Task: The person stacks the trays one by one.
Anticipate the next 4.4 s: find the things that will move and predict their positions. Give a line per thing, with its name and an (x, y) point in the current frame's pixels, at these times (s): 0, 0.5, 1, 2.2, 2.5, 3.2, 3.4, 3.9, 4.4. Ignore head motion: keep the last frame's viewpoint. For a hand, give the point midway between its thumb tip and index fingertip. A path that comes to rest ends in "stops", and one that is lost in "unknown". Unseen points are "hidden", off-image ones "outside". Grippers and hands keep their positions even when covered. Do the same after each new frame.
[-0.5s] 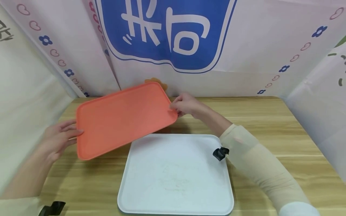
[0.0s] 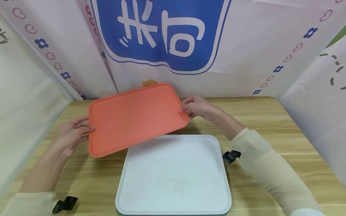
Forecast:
orange plastic tray: (137, 119) (146, 121) (150, 123) (164, 135) (167, 141) (171, 148) (170, 152) (171, 156) (173, 162)
right hand: (175, 109) (181, 110) (188, 113) (203, 126) (207, 130) (211, 138) (211, 140) (211, 144) (213, 150)

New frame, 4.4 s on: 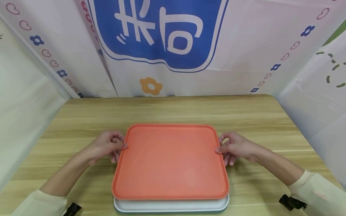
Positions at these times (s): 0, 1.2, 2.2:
orange plastic tray: (171, 160) (171, 168) (171, 168)
left hand: (123, 146) (122, 153) (122, 153)

